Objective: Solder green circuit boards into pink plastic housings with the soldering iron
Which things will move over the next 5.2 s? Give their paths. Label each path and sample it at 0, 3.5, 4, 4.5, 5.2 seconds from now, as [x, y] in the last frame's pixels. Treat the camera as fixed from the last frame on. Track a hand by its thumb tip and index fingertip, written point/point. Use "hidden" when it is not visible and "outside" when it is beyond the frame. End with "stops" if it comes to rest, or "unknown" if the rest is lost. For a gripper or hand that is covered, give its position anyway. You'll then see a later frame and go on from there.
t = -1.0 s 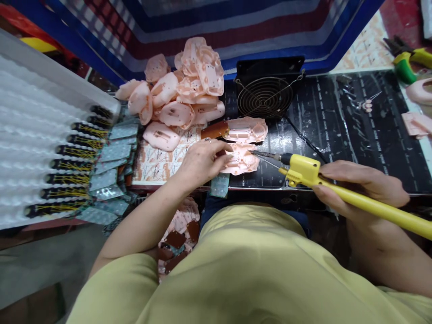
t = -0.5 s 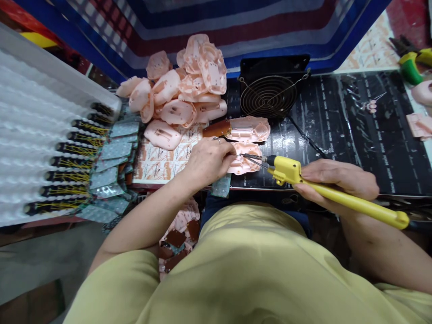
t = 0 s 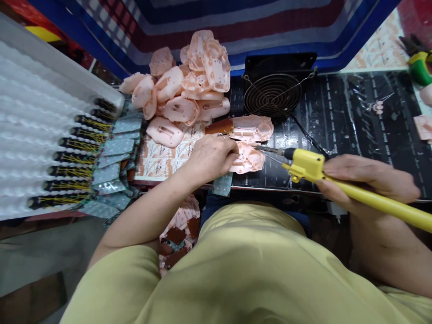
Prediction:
yellow soldering iron: [323, 176] [362, 171] [299, 165] [271, 162] [278, 161]
pink plastic housing: hidden [234, 165] [243, 155] [238, 154] [238, 154]
left hand: [232, 154]/[231, 156] [217, 164]/[218, 166] [235, 168]/[235, 163] [112, 118]/[110, 129] [106, 103]/[100, 109]
right hand: [312, 180]/[326, 178] [320, 180]/[361, 170] unknown

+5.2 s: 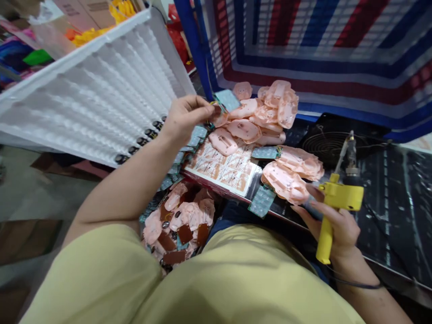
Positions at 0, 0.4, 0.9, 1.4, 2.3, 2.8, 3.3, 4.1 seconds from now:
yellow soldering iron: [335, 203] [357, 205] [359, 211] [341, 219] [360, 210] [330, 195] [428, 248] [363, 244]
green circuit board with wires: [227, 100] [292, 196] [302, 203] [306, 215] [267, 205] hidden hidden hidden
left hand: [214, 110]/[209, 113] [293, 190]/[274, 187] [290, 201]/[277, 200] [308, 207]/[310, 207] [302, 182]/[291, 174] [285, 176]/[286, 179] [288, 181]/[285, 183] [288, 182]/[284, 183]
right hand: [295, 204]/[308, 199] [300, 207]/[323, 205] [307, 211]/[334, 213] [301, 223]/[315, 225] [303, 218]/[329, 212] [303, 204]/[307, 197] [420, 260]/outside [344, 241]/[362, 247]

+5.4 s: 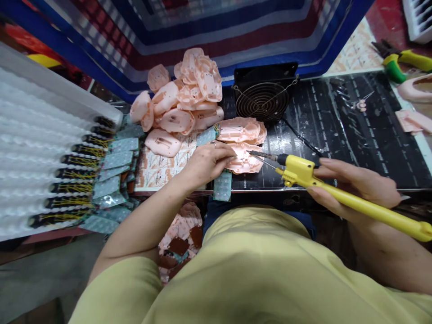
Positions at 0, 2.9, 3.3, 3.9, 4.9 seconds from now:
yellow soldering iron: [316, 183] hidden hidden [299, 154] [302, 153]
pink plastic housing: hidden hidden hidden [142, 109] [195, 116]
left hand: [233, 158]/[236, 158] [184, 160]/[187, 157] [113, 128]/[110, 131] [154, 128]/[155, 102] [208, 103]/[212, 98]

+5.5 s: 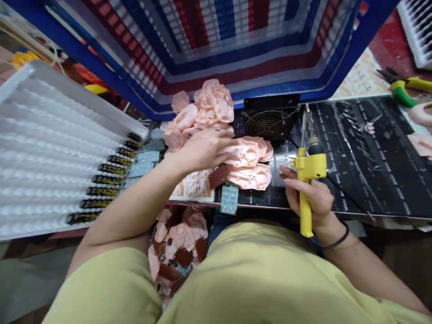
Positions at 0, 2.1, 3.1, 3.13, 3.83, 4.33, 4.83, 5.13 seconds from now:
yellow soldering iron: [307, 175] hidden [283, 187] [283, 187] [314, 180] [321, 164] [305, 167] [299, 166]
pink plastic housing: [242, 151] [250, 145] stops
green circuit board with wires: hidden [145, 110] [248, 194] [248, 195] [188, 176] hidden hidden hidden
left hand: [235, 154]/[239, 146] [129, 101]/[129, 104] [241, 183]/[252, 180] [242, 185]/[252, 183] [226, 148]/[223, 150] [237, 144]/[239, 145] stops

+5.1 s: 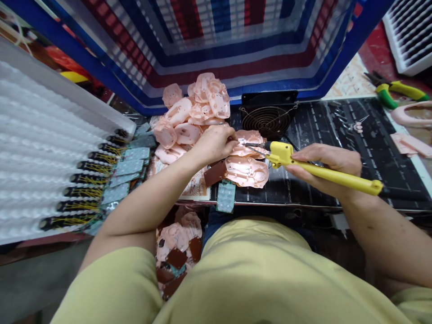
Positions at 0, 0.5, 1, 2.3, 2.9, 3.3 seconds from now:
yellow soldering iron: [297, 162] [298, 163] [305, 157] [301, 148] [298, 145] [303, 145]
right hand: [286, 169]/[293, 163] [286, 170]/[293, 166] [291, 162]/[301, 139] [288, 154]/[296, 146] [287, 153]/[294, 146] [295, 155]/[303, 145]

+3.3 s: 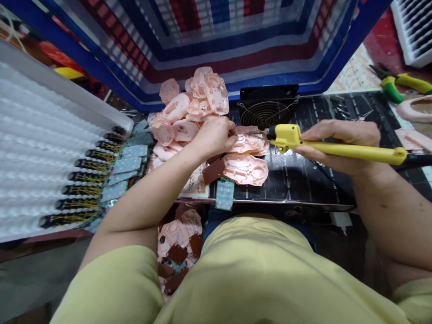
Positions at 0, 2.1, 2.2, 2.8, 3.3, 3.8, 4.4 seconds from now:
yellow soldering iron: [304, 141] hidden hidden hidden [297, 168] [300, 183] [329, 189]
green circuit board with wires: hidden [98, 109] [87, 106] [164, 112] [250, 187] [253, 195] [195, 189]
left hand: [233, 137]/[235, 139] [97, 115]/[95, 115] [84, 109]/[80, 112] [152, 112]/[155, 104] [227, 163]/[248, 170] [244, 174]/[249, 175] [233, 170]/[234, 169]

